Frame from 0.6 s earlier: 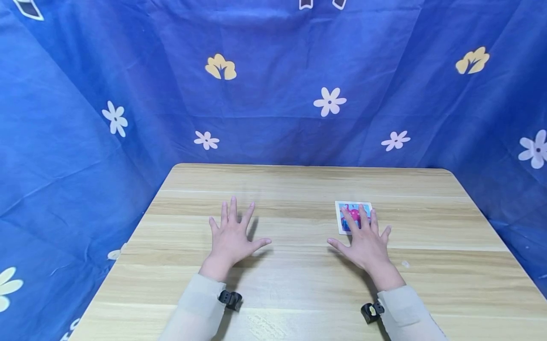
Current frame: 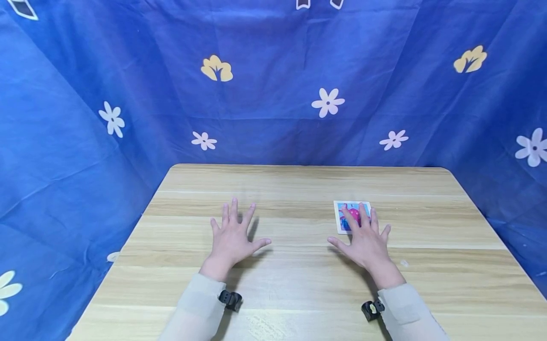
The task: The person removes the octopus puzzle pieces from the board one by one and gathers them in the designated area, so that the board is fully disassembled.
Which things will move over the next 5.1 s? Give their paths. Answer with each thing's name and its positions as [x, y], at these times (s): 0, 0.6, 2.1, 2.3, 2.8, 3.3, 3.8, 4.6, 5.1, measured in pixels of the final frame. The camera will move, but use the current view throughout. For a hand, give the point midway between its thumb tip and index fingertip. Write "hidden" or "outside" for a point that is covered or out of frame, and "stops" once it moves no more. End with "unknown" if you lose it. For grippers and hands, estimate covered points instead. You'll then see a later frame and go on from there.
wooden octopus puzzle board: [353, 217] [353, 217] [353, 217] [353, 217] [353, 217] [356, 219] [357, 220] [336, 225] [320, 231]
left hand: [247, 222] [261, 222] [315, 225] [318, 224] [325, 224] [327, 226] [327, 228] [305, 234] [288, 240]

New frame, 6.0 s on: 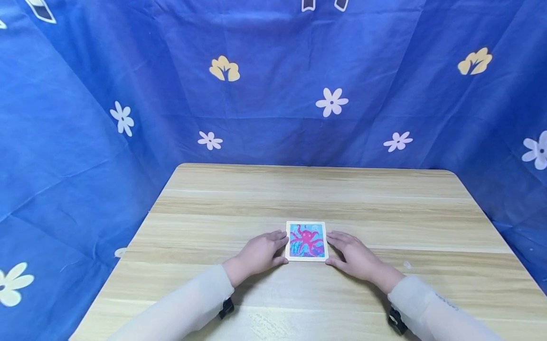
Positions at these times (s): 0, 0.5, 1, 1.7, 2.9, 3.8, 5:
right hand: [312, 250] [312, 256] [313, 260] [313, 256] [284, 234] [279, 237] [280, 239]

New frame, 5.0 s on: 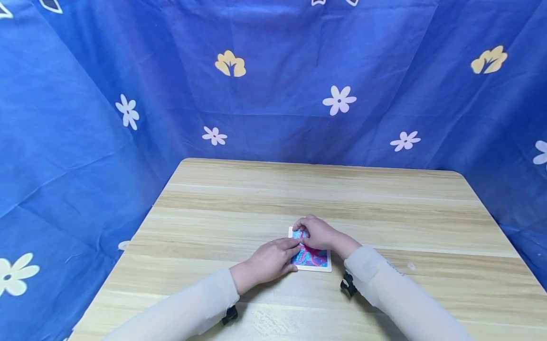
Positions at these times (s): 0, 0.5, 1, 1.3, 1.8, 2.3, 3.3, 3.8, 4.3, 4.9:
blue and pink corner puzzle piece: [297, 235] [297, 235] [298, 235] [298, 234] [298, 234] [301, 231] [329, 224] [336, 222] stops
right hand: [283, 237] [284, 237] [284, 237] [284, 236] [284, 236] [289, 230] [316, 220] [324, 218] [326, 218] [314, 217]

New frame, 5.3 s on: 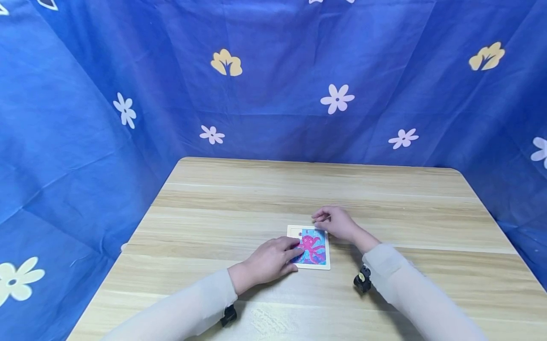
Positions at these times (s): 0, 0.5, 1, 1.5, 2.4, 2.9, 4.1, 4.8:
blue and pink edge puzzle piece: [308, 234] [308, 234] [308, 234] [308, 233] [312, 226] [326, 221] [352, 222] [353, 225]
right hand: [300, 223] [290, 234] [288, 238] [289, 235] [298, 222] [311, 217] [337, 218] [340, 221]

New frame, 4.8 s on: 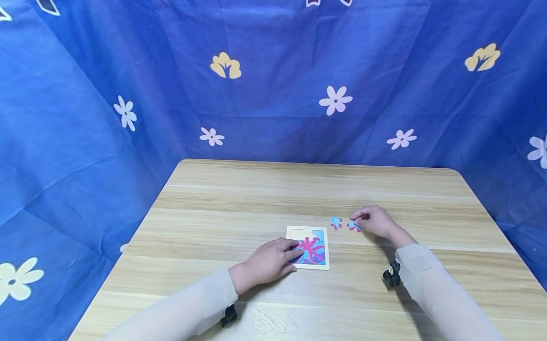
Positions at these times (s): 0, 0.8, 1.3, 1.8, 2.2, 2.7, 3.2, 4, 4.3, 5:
right hand: [340, 221] [334, 218] [319, 225] [307, 235] [304, 240] stops

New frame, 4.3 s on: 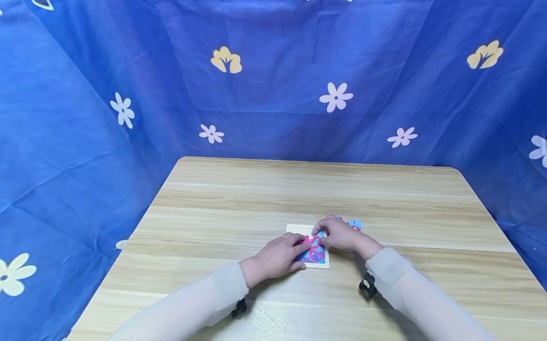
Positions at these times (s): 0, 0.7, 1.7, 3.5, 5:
light blue corner puzzle piece: [320, 234] [320, 234] [328, 222] [371, 227] [372, 228]
right hand: [303, 241] [304, 237] [315, 219] [359, 223] [312, 220]

